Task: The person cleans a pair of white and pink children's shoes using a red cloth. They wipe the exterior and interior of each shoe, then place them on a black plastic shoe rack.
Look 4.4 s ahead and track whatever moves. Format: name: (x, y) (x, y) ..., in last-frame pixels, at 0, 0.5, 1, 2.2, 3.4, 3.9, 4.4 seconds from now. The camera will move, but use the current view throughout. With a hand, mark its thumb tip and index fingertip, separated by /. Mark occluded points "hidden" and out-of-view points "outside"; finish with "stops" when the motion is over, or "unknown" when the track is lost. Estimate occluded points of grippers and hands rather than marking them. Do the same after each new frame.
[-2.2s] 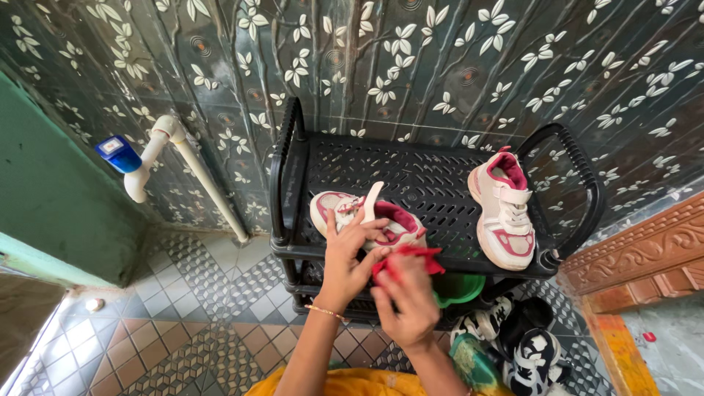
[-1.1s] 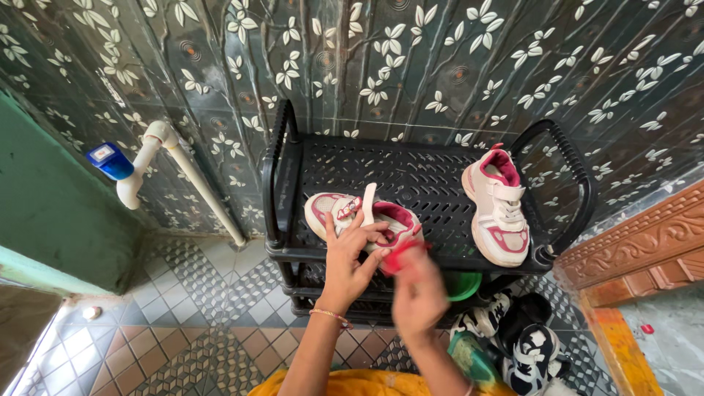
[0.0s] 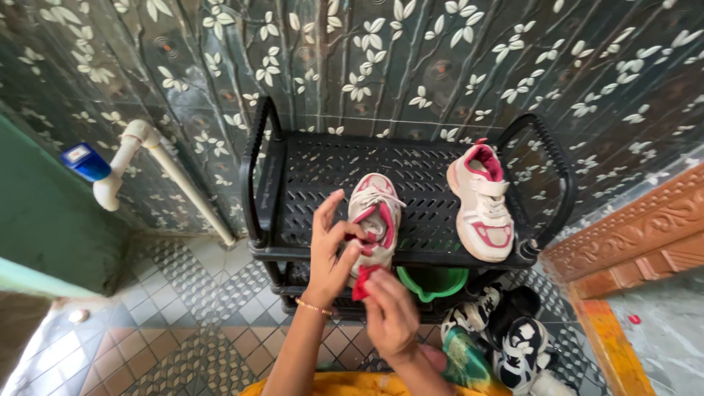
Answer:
white and pink children's shoe: (374, 220) (378, 224) (378, 224) (378, 221) (386, 230) (387, 239) (387, 240)
red cloth: (365, 280) (410, 248) (405, 251) (379, 263) (410, 230) stops
left hand: (361, 244)/(360, 237) (373, 253)/(365, 242) (364, 248)/(359, 239) (351, 243)/(346, 242) (362, 246)/(356, 219) (361, 253)/(361, 227) (358, 254)/(360, 228)
right hand: (372, 288)/(374, 277) (404, 256)/(410, 245) (399, 255)/(405, 245) (391, 272)/(395, 260) (419, 239)/(415, 224) (426, 240)/(415, 226) (425, 242)/(415, 225)

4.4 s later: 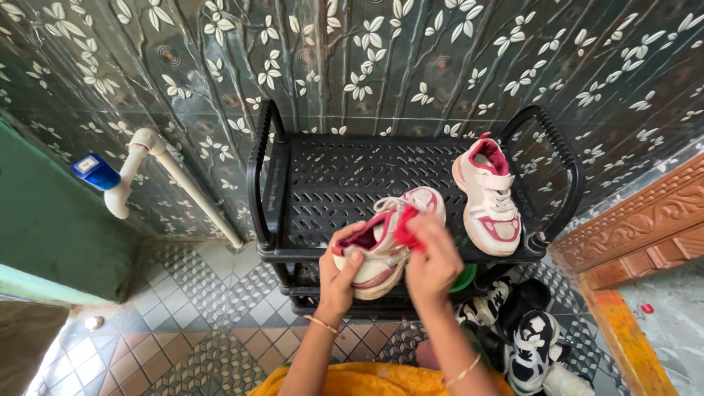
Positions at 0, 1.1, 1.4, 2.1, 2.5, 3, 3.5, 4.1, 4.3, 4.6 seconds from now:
white and pink children's shoe: (387, 239) (373, 226) (373, 232) (367, 228) (376, 243) (380, 250) (383, 252) (383, 248) (374, 246) (366, 238)
red cloth: (407, 228) (372, 243) (381, 238) (350, 271) (402, 229) (401, 228) (439, 213) (441, 209) (420, 215) (384, 241)
left hand: (360, 254)/(360, 228) (338, 249)/(342, 224) (339, 249)/(343, 224) (326, 250)/(331, 224) (348, 259)/(353, 233) (355, 267)/(360, 238) (344, 270)/(353, 241) (339, 267)/(351, 241) (335, 264)/(346, 236) (329, 260)/(337, 232)
right hand: (425, 239)/(414, 223) (382, 260)/(379, 244) (386, 261)/(382, 240) (343, 300)/(343, 275) (400, 244)/(410, 219) (404, 239)/(409, 217) (443, 220)/(455, 196) (448, 220)/(453, 197) (423, 239)/(433, 211) (397, 250)/(389, 238)

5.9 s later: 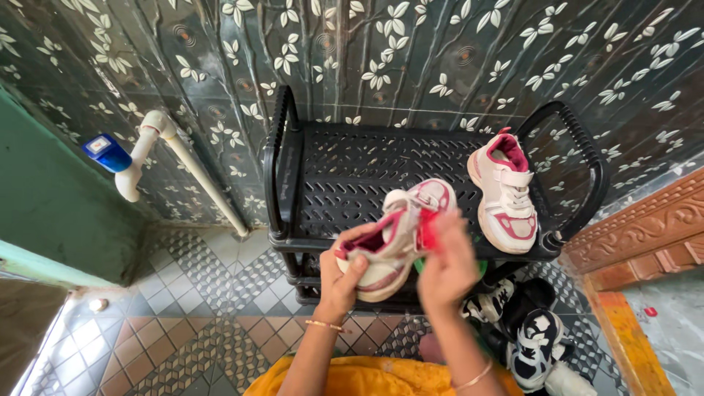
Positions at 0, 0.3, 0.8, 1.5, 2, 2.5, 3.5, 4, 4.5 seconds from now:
white and pink children's shoe: (396, 236) (396, 227) (393, 224) (383, 226) (387, 217) (388, 218) (392, 229) stops
red cloth: (429, 229) (373, 263) (364, 261) (412, 222) (363, 268) (370, 270) (406, 224) (426, 209) (431, 208)
left hand: (364, 257)/(370, 229) (362, 249)/(365, 222) (359, 245)/(362, 220) (349, 248)/(355, 221) (349, 243)/(351, 217) (353, 240)/(355, 215) (366, 246)/(366, 222) (361, 248)/(365, 223) (356, 246)/(360, 221)
right hand: (442, 239)/(430, 229) (378, 286)/(366, 272) (376, 279)/(363, 271) (422, 234)/(425, 215) (383, 285)/(365, 271) (386, 279)/(372, 267) (420, 242)/(408, 230) (443, 226)/(431, 213) (445, 221)/(435, 205)

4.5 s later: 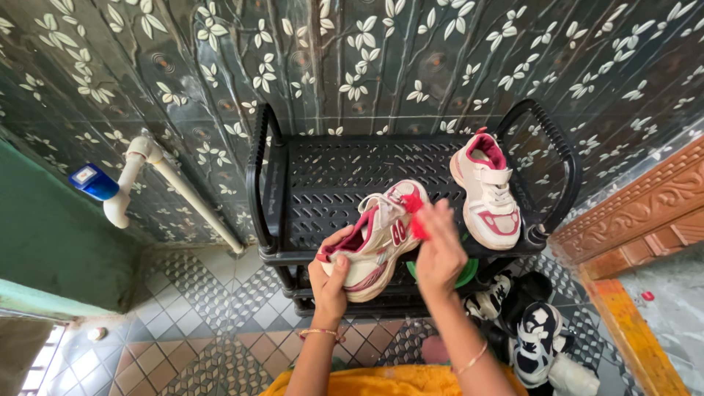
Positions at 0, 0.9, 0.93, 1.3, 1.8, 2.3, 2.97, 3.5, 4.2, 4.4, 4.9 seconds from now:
white and pink children's shoe: (375, 236) (370, 229) (370, 227) (370, 226) (366, 230) (363, 231) (363, 227) (362, 226) (364, 216) stops
red cloth: (416, 215) (430, 225) (427, 222) (402, 221) (386, 246) (409, 236) (369, 265) (404, 234) (346, 265) (385, 230) (344, 267)
left hand: (344, 256)/(348, 230) (358, 244)/(304, 205) (363, 248)/(304, 207) (367, 246)/(306, 204) (351, 245)/(313, 210) (342, 240)/(308, 210) (340, 238)/(307, 212) (340, 236)/(308, 214) (335, 232)/(320, 219) stops
right hand: (429, 226)/(420, 211) (441, 226)/(446, 212) (437, 226)/(441, 210) (400, 238)/(407, 216) (409, 248)/(402, 237) (419, 246)/(410, 232) (401, 256)/(385, 253) (420, 242)/(408, 243) (366, 262)/(352, 255) (394, 239)/(382, 228) (368, 260)/(367, 238)

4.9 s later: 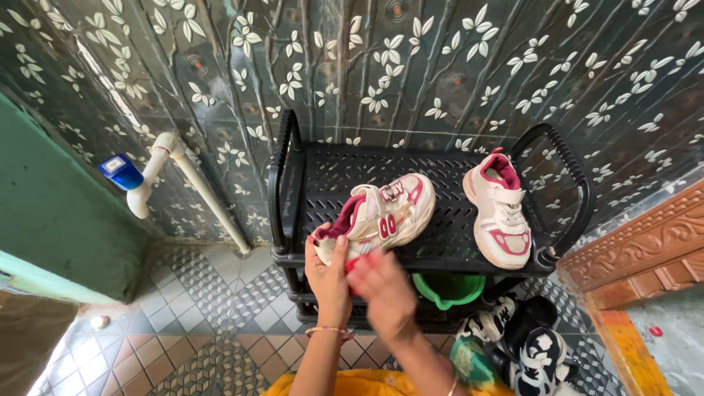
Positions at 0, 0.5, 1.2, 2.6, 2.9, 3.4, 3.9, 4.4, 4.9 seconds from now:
white and pink children's shoe: (376, 220) (381, 222) (391, 266) (391, 220) (390, 222) (391, 221) (394, 218) (393, 220) (378, 223)
red cloth: (355, 271) (383, 252) (433, 240) (390, 259) (418, 271) (416, 271) (416, 262) (448, 256) (388, 280)
left hand: (342, 237)/(331, 226) (348, 240)/(340, 229) (354, 248)/(348, 226) (391, 244)/(383, 207) (387, 242)/(383, 208) (386, 241)/(383, 208) (385, 245)/(385, 211) (385, 247)/(378, 208) (389, 246)/(359, 200)
right hand: (379, 265)/(378, 244) (389, 258)/(382, 254) (445, 242)/(438, 227) (393, 281)/(385, 266) (426, 275)/(416, 262) (421, 276)/(411, 261) (413, 272)/(413, 262) (440, 257)/(443, 246) (399, 291)/(389, 284)

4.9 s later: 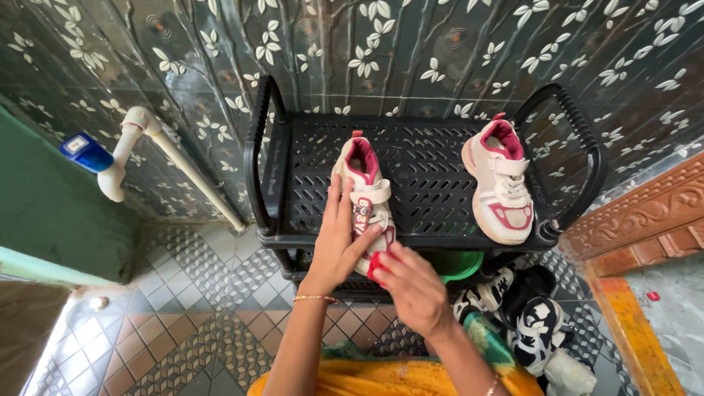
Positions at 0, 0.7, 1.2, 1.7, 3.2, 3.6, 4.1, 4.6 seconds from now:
red cloth: (377, 264) (364, 265) (395, 247) (381, 251) (353, 250) (333, 264) (322, 256) (388, 231)
left hand: (378, 228)/(346, 179) (374, 226)/(346, 178) (370, 223)/(345, 178) (359, 224)/(342, 179) (361, 263)/(336, 201) (364, 274)/(315, 200) (361, 273)/(307, 199) (380, 270)/(319, 211)
right hand: (389, 275)/(378, 268) (379, 281)/(361, 276) (396, 264)/(397, 246) (392, 258)/(388, 241) (378, 250)/(365, 242) (355, 270)/(339, 263) (344, 270)/(323, 258) (384, 236)/(375, 203)

